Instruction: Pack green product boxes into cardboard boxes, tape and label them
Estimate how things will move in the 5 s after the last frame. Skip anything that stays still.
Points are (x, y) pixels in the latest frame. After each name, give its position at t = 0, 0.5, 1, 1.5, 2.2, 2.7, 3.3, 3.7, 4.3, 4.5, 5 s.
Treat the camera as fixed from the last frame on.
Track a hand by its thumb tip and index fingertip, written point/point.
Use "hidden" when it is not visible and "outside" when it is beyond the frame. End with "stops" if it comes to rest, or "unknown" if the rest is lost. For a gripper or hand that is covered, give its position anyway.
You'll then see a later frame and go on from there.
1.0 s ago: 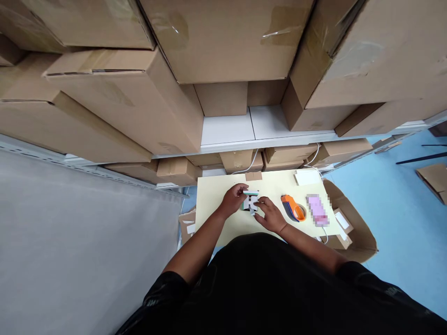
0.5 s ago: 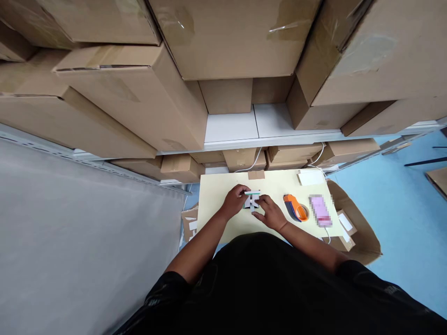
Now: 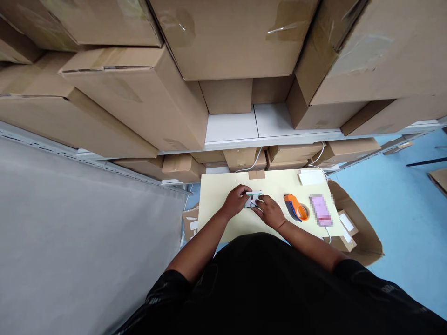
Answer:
left hand: (247, 196)/(251, 194) (248, 195)/(252, 192) (246, 203)/(252, 199) (248, 206)/(251, 201) (249, 208)/(251, 204) (247, 207)/(251, 201) (246, 206)/(250, 200) (246, 209)/(251, 204) (245, 212)/(252, 209) (245, 213)/(252, 208) (242, 215)/(240, 199)
right hand: (253, 208)/(253, 204) (254, 203)/(253, 202) (259, 201)/(258, 200) (260, 203)/(257, 198) (258, 207)/(257, 199) (257, 205)/(255, 197) (256, 204)/(255, 198) (257, 210)/(256, 202) (261, 212)/(253, 210) (261, 211)/(254, 210) (264, 215)/(262, 203)

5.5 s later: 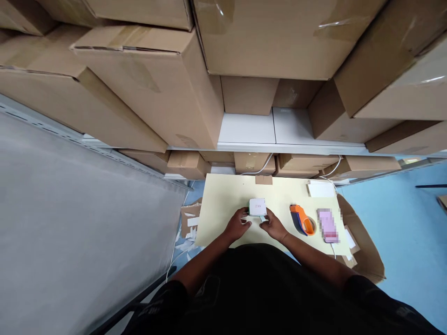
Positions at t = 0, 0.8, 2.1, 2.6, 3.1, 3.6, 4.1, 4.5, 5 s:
small green and white product box: (257, 209) (220, 183) (224, 183) stops
left hand: (249, 223)/(248, 208) (215, 194)/(213, 184) (236, 298)/(231, 290) outside outside outside unknown
right hand: (261, 224)/(259, 208) (224, 198)/(225, 184) (258, 251)/(254, 244) outside/(237, 320) outside outside unknown

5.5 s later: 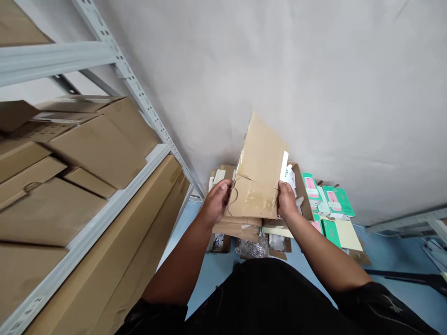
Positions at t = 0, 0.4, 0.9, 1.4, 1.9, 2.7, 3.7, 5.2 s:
brown cardboard shipping box: (258, 170) (301, 212) (434, 289) outside outside outside outside outside
left hand: (228, 185)/(234, 182) (304, 221)/(307, 201) (443, 300)/(442, 285) outside outside outside outside outside
right hand: (279, 182)/(277, 185) (313, 210)/(315, 205) (443, 300)/(429, 264) outside outside outside outside outside

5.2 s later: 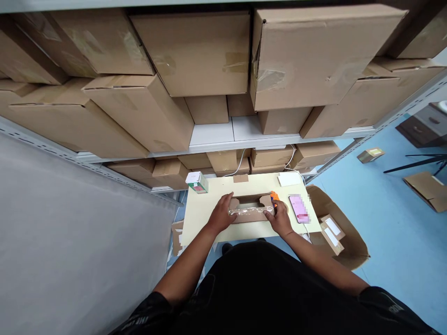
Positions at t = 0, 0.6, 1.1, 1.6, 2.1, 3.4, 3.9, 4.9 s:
orange and blue tape dispenser: (275, 200) (275, 203) (276, 202) (283, 198) (260, 203) (256, 201) (256, 206) (259, 209)
left hand: (236, 214)/(233, 195) (235, 214)/(236, 205) (235, 215)/(236, 205) (234, 215)/(237, 205) (239, 201)/(243, 203) (214, 191)/(215, 192) (209, 213)/(211, 215) (235, 219)/(234, 214)
right hand: (266, 210)/(270, 202) (278, 214)/(278, 211) (276, 211)/(276, 210) (289, 196)/(286, 204) (263, 193)/(270, 204) (259, 195)/(267, 205) (256, 198)/(266, 204) (255, 201)/(267, 205)

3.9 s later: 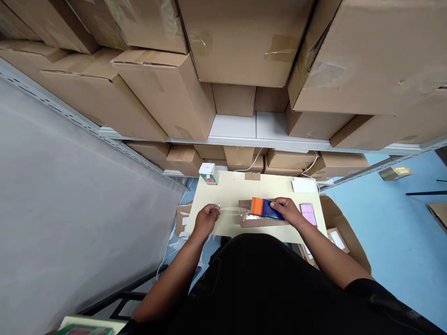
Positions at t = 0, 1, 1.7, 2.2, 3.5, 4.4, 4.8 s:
orange and blue tape dispenser: (266, 208) (266, 211) (264, 208) (274, 208) (317, 216) (293, 213) (291, 213)
left hand: (219, 208)/(219, 209) (242, 218)/(241, 212) (252, 231)/(250, 198) (249, 229)/(249, 197) stops
right hand: (270, 203)/(279, 210) (268, 205)/(279, 212) (268, 203)/(280, 210) (277, 204)/(292, 211) (318, 211)/(330, 218) (290, 206)/(297, 207) (288, 207)/(294, 205)

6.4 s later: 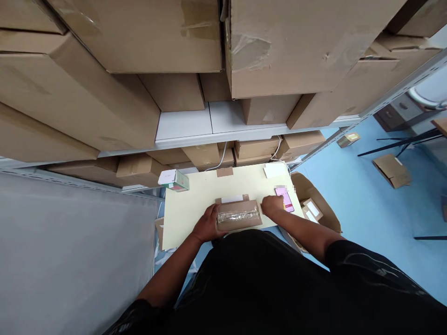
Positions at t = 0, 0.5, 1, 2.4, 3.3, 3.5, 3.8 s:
left hand: (226, 233)/(221, 205) (225, 235)/(218, 207) (224, 236)/(218, 207) (207, 211)/(210, 212) (211, 226)/(212, 217) (212, 225)/(213, 219) (221, 218)/(214, 211)
right hand: (264, 210)/(268, 209) (273, 201)/(275, 204) (269, 209)/(271, 205) (257, 201)/(254, 207) (260, 205)/(255, 204) (257, 206)/(254, 204) (245, 214)/(251, 200)

